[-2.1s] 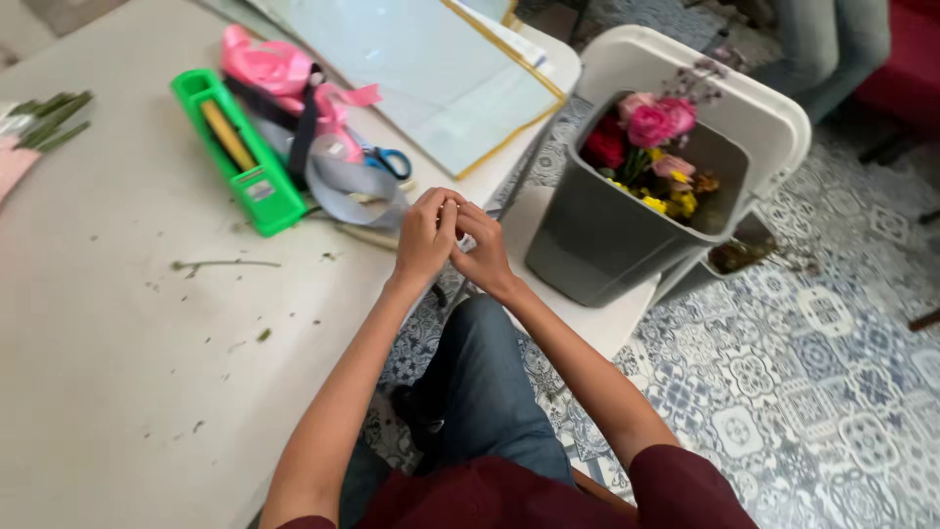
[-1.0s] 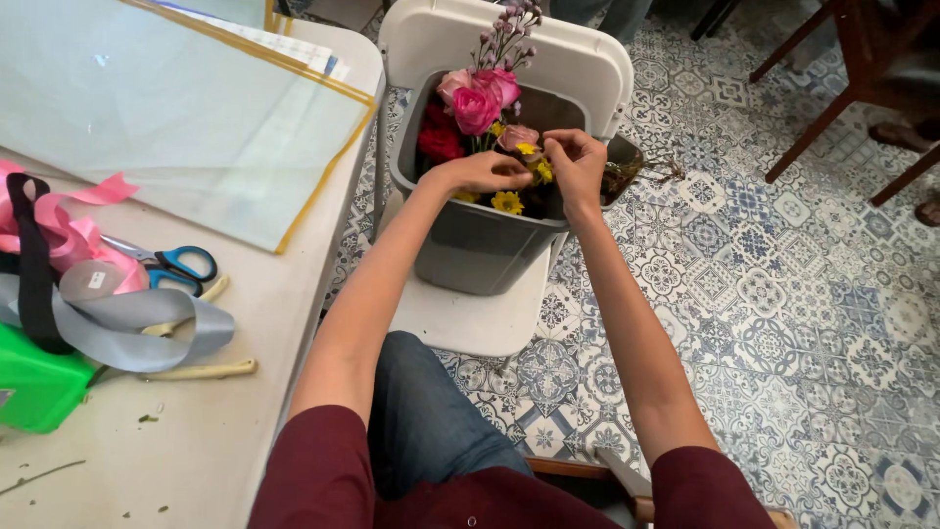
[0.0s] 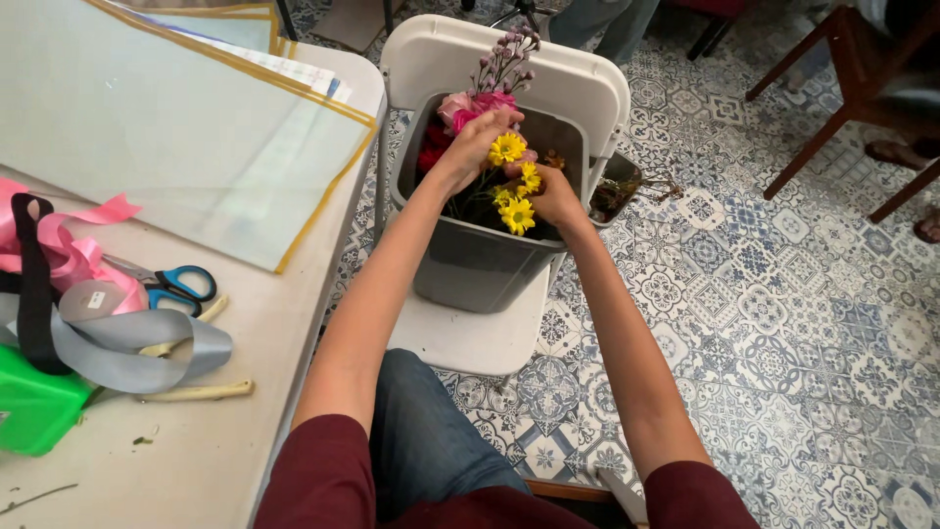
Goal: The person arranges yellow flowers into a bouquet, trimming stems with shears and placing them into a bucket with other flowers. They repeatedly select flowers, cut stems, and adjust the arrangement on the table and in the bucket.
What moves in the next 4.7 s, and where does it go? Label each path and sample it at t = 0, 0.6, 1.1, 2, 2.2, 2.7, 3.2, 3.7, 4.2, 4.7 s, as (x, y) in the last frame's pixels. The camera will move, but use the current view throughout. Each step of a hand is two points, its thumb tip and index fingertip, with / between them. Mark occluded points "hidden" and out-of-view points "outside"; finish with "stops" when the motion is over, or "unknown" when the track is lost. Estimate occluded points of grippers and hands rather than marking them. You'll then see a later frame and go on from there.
yellow daisy stem: (514, 184) (501, 168) (526, 167) (473, 135) (422, 134) (453, 126) (381, 206) (87, 418) outside outside
left hand: (504, 105)/(518, 115) (476, 121)/(481, 114) (503, 213)/(507, 201) (493, 166)/(474, 182) (483, 161)/(464, 127) (470, 200)/(477, 150) (460, 202)/(441, 161) (234, 346)/(182, 302) outside outside
right hand: (510, 194)/(506, 172) (505, 177)/(505, 169) (519, 153)/(519, 143) (507, 203)/(487, 176) (495, 196)/(485, 181) (487, 191)/(483, 178) (461, 200)/(448, 182) (243, 323)/(231, 296) outside outside

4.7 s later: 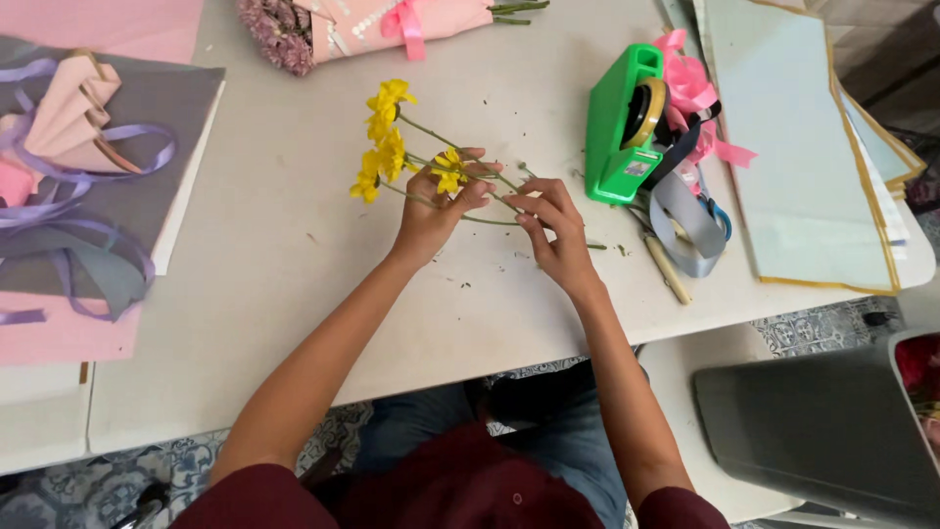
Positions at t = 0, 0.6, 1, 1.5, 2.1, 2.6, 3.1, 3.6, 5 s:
left hand: (486, 187)/(482, 152) (480, 187)/(477, 161) (485, 194)/(484, 170) (480, 181)/(472, 167) (475, 177)/(465, 171) (485, 189)/(482, 173) (483, 198)/(484, 187) (484, 203)/(485, 198) (490, 191)/(487, 182)
right hand: (523, 206)/(506, 196) (512, 217)/(509, 214) (517, 214)/(518, 219) (504, 190)/(504, 179) (496, 191)/(495, 196) (492, 166)/(488, 158) (467, 155)/(464, 155) (479, 162)/(480, 173) (488, 176)/(485, 174)

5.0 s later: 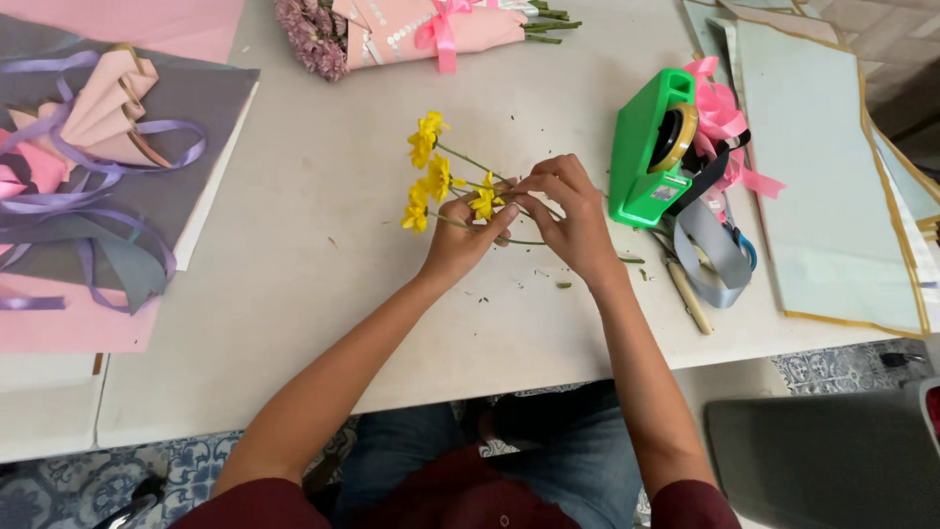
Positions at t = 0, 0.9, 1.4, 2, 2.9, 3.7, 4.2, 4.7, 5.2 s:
yellow daisy stem: (477, 197) (475, 200) (476, 186) (485, 181) (489, 182) (461, 178) (461, 178) (458, 174) (452, 170)
left hand: (518, 207)/(515, 198) (515, 222)/(508, 210) (523, 220)/(501, 169) (508, 199)/(498, 162) (508, 208)/(499, 155) (496, 218)/(495, 188) (498, 215)/(494, 178) (496, 211)/(485, 158) (491, 213)/(479, 159)
right hand: (518, 193)/(516, 191) (504, 192)/(497, 197) (532, 209)/(528, 201) (523, 206)/(523, 201) (543, 202)/(540, 210) (474, 178)/(474, 187) (481, 171)/(479, 184) (466, 183)/(468, 187) (464, 185)/(470, 196)

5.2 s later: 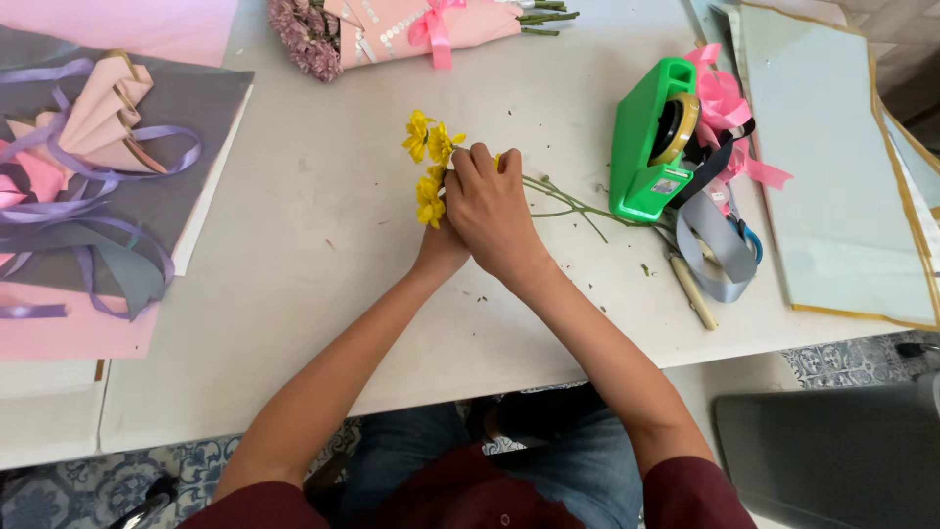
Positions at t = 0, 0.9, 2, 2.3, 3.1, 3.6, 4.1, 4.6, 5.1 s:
yellow daisy stem: (446, 169) (453, 165) (450, 171) (452, 170) (473, 171) (463, 172) (469, 167) (461, 170) (450, 178)
left hand: (488, 212)/(475, 157) (417, 283)/(403, 236) (484, 204)/(465, 159) (485, 199)/(465, 155) (469, 185)/(471, 150) (463, 178)/(462, 141) (466, 178)/(457, 142) (459, 180)/(456, 157) (449, 180)/(448, 164)
right hand: (459, 184)/(466, 196) (461, 185)/(471, 183) (460, 184)/(462, 193) (468, 171)/(470, 184) (595, 230)/(591, 225) (600, 229)/(588, 222) (610, 223)/(607, 224) (597, 227)/(596, 231) (590, 232)/(589, 235)

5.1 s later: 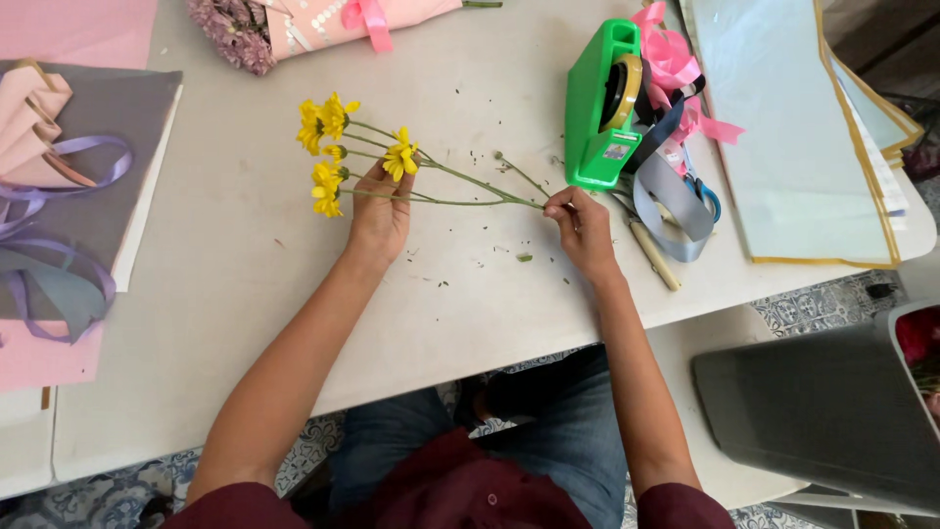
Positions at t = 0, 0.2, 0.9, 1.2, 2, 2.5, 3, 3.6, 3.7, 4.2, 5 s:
yellow daisy stem: (401, 162) (402, 162) (394, 166) (388, 163) (376, 162) (370, 162) (377, 161) stops
cream-handled pruning shears: (645, 240) (645, 240) (645, 240) (645, 240) (645, 240) (645, 240) (676, 227) (666, 241) (667, 244) (675, 242) (696, 261)
left hand: (401, 164)/(398, 147) (402, 160)/(404, 149) (454, 185)/(442, 142) (434, 167)/(432, 143) (405, 152)/(414, 145) (390, 146)/(400, 139) (401, 149)/(408, 140) (397, 147)/(407, 139) (398, 148)/(408, 140) (402, 150)/(411, 142) (391, 149)/(401, 140)
right hand: (548, 202)/(547, 206) (548, 203)/(547, 205) (549, 201)/(551, 202) (553, 199)/(544, 201) (574, 206)/(574, 197) (630, 206)/(630, 200) (631, 252)/(666, 210) (629, 266)/(658, 213) (626, 269)/(655, 213) (612, 256)/(644, 231) (599, 276)/(592, 240)

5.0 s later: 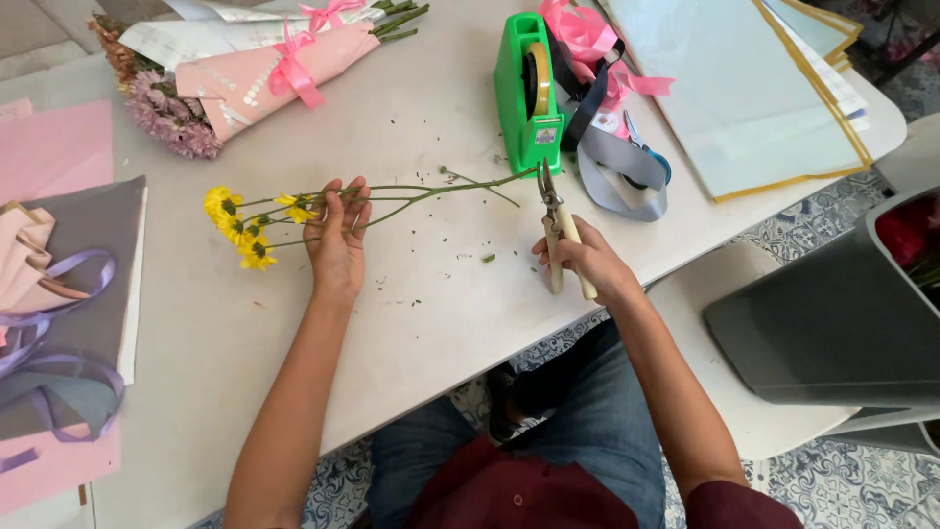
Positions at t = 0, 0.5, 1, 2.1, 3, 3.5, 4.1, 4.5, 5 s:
yellow daisy stem: (323, 210) (321, 211) (320, 211) (325, 210) (384, 217) (388, 206) (390, 214) stops
cream-handled pruning shears: (560, 228) (554, 229) (548, 229) (567, 232) (549, 222) (547, 216) (539, 204) stops
left hand: (329, 193)/(338, 183) (330, 194)/(340, 184) (331, 195)/(340, 185) (347, 195)/(355, 188) (404, 207)/(414, 204) (412, 202)/(406, 210) (406, 211)/(403, 249) (418, 226)/(410, 258) (416, 223)/(409, 251)
right hand: (555, 258)/(544, 225) (549, 254)/(537, 226) (541, 251)/(532, 234) (563, 258)/(556, 248) (536, 242)/(562, 192) (537, 235)/(559, 196) (526, 221)/(522, 214) (517, 232)/(515, 226) (519, 232)/(514, 226)

